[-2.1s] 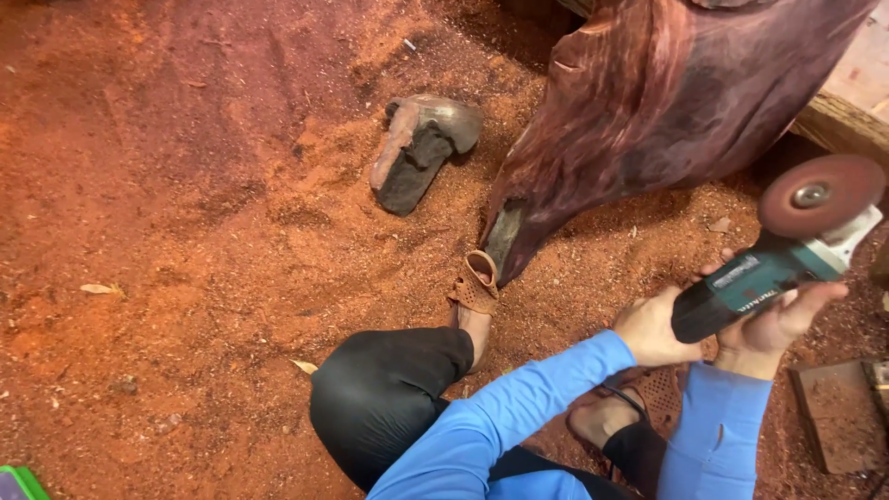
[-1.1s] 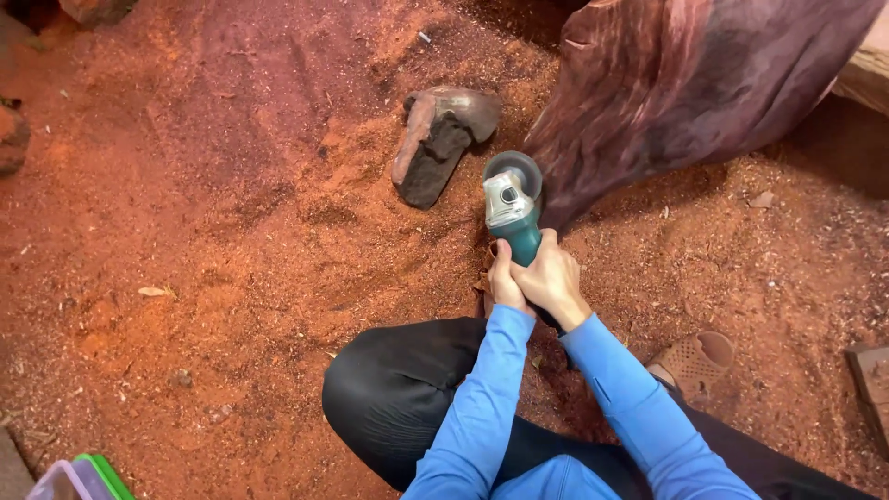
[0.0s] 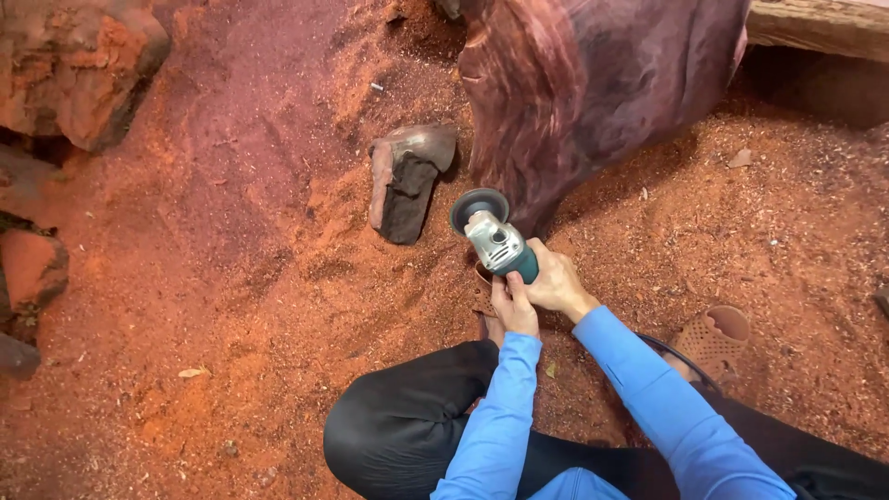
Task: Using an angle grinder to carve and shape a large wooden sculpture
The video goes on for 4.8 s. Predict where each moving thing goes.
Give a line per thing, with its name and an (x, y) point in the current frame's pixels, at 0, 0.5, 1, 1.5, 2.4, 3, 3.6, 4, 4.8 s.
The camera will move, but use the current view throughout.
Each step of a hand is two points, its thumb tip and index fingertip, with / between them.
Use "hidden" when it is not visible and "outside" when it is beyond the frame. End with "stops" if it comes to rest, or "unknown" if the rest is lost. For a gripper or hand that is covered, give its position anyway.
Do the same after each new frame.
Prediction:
teal and silver angle grinder: (496, 240) (512, 233) (510, 236) (503, 240) (556, 235) (586, 212) (604, 192) (599, 180) (601, 157)
left hand: (517, 270)/(507, 257) (533, 264)/(517, 260) (530, 271)/(513, 264) (524, 270)/(512, 263) (571, 266)/(554, 257) (600, 246)/(577, 234) (623, 233)/(596, 228) (621, 220)/(600, 214) (625, 203)/(597, 196)
right hand: (506, 283)/(520, 254) (508, 280)/(526, 251) (502, 282)/(523, 255) (503, 282)/(521, 254) (550, 277)/(572, 256) (567, 251)/(598, 234) (580, 234)/(608, 215) (581, 226)/(614, 205) (583, 204)/(614, 182)

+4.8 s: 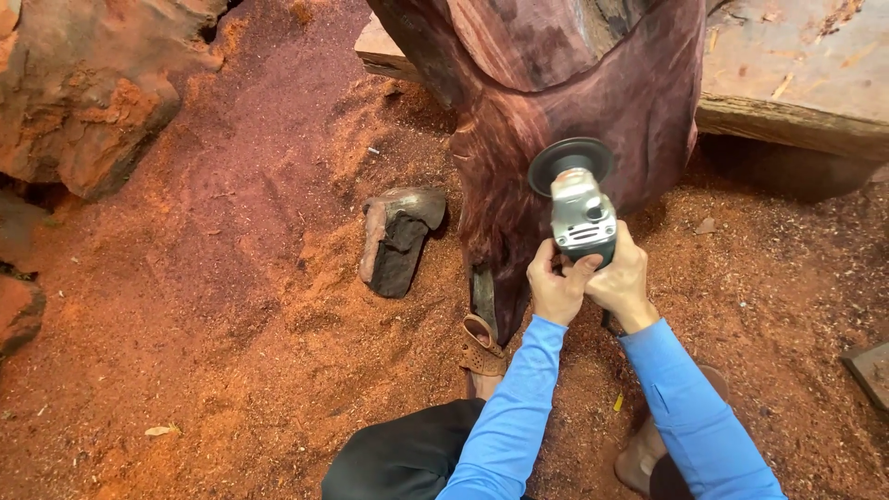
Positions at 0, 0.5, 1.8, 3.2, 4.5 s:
teal and silver angle grinder: (581, 212) (606, 195) (750, 280) (686, 35) (688, 7)
large dark reddish wood piece: (558, 118) (558, 118) (543, 126) (528, 124) (531, 131)
left hand: (604, 255)/(579, 247) (568, 250)/(577, 241) outside (395, 49)/(393, 31) (401, 55)/(396, 37)
right hand: (565, 255)/(593, 236) (562, 254)/(601, 228) (781, 301)/(810, 214) (665, 76)/outside (655, 67)/outside

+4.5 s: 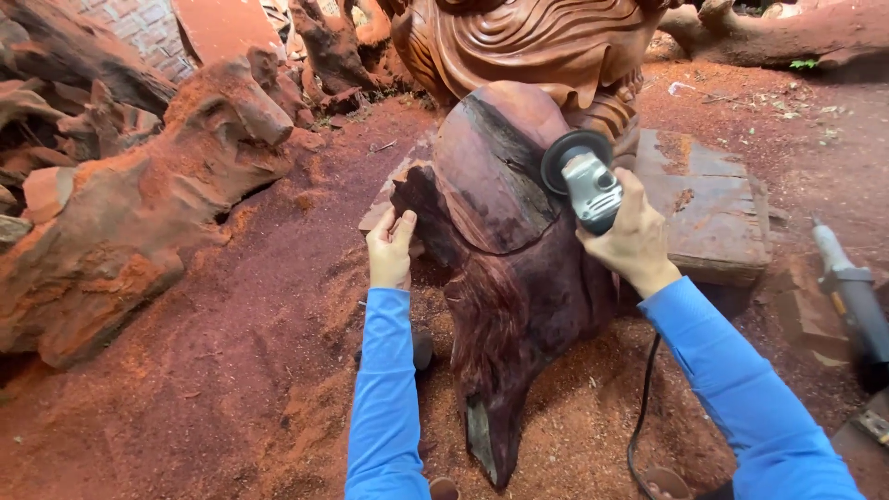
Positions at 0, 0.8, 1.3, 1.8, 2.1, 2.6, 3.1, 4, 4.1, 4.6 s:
teal and silver angle grinder: (593, 192) (602, 189) (613, 187) (613, 195) (611, 194) (606, 197) (599, 195) (607, 180) (613, 168) (620, 160)
right hand: (581, 223)/(618, 169) (598, 213)/(625, 165) (601, 217)/(636, 162) (608, 215)/(638, 172) (606, 217)/(636, 174) (606, 222)/(632, 179) (597, 221)/(625, 174) (594, 212)/(631, 155) (593, 203)/(635, 143) (587, 188)/(644, 136)

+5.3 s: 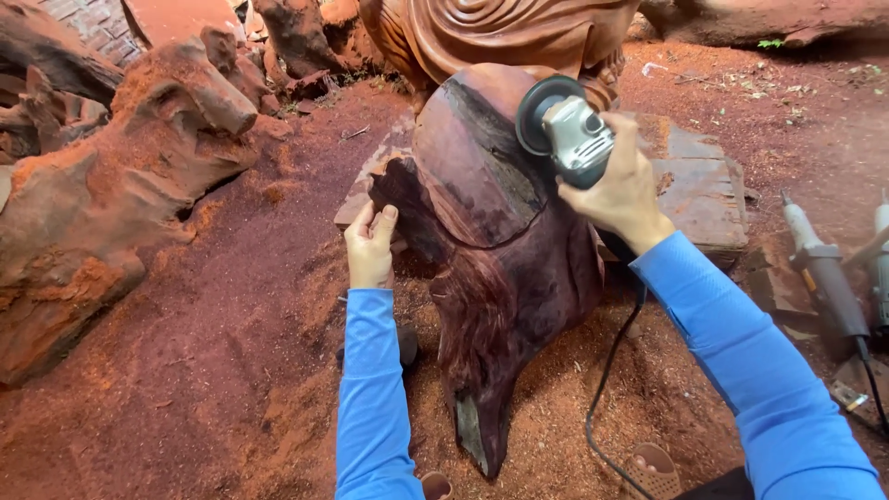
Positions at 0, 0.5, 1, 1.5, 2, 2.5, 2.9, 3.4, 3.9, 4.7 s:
teal and silver angle grinder: (578, 142) (564, 129) (553, 107) (535, 93) (518, 81) (520, 79) (551, 68) (554, 86) (556, 122) (576, 140)
right hand: (566, 176)/(601, 117) (557, 167)/(587, 100) (548, 145)/(575, 76) (533, 131)/(557, 59) (518, 118)/(543, 39) (517, 118)/(543, 47) (539, 98)/(581, 30) (542, 123)/(583, 57) (533, 161)/(581, 96) (549, 180)/(600, 120)

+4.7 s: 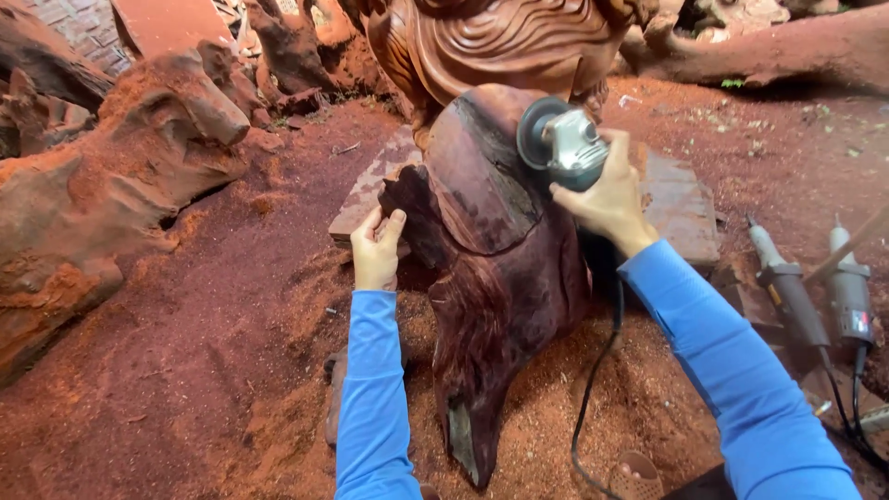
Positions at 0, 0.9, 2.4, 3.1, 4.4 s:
teal and silver angle grinder: (574, 151) (598, 172) (610, 171) (615, 134) (602, 117)
large dark reddish wood piece: (495, 261) (495, 264) (495, 241) (502, 210) (517, 214)
left hand: (396, 207)/(390, 195) (396, 209)/(390, 197) (385, 203)/(382, 189) (410, 180)/(414, 173) (394, 151)/(417, 158)
right hand: (548, 188)/(596, 134) (564, 202)/(621, 155) (588, 198)/(634, 148) (589, 163)/(639, 115) (584, 146)/(619, 103)

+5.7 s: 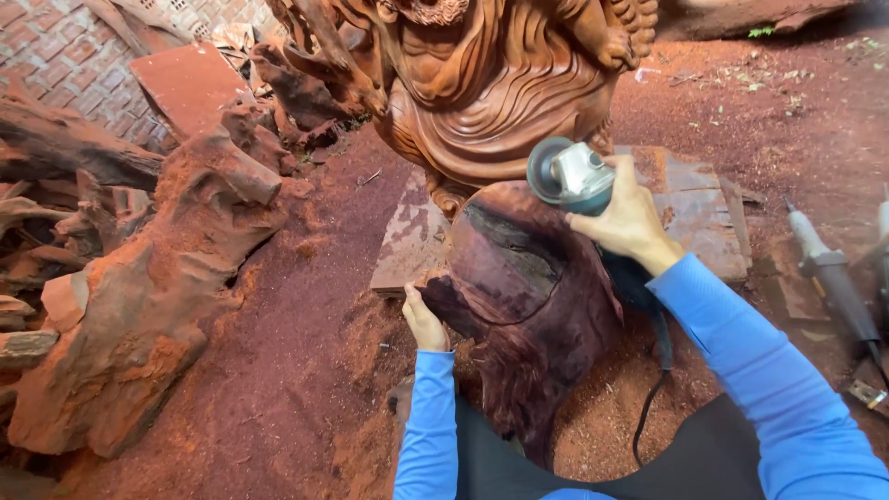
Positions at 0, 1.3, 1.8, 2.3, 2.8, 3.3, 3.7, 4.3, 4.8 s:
teal and silver angle grinder: (581, 183) (553, 187) (584, 185) (561, 208) (585, 203) (583, 200) (589, 192) (570, 205) (588, 203)
right hand: (567, 220)/(601, 163) (544, 228)/(573, 167) (564, 218)/(606, 167) (552, 246)/(582, 186) (568, 238)/(607, 186) (567, 232)/(605, 181) (568, 223)/(609, 172) (553, 238)/(588, 186) (566, 235)/(607, 187)

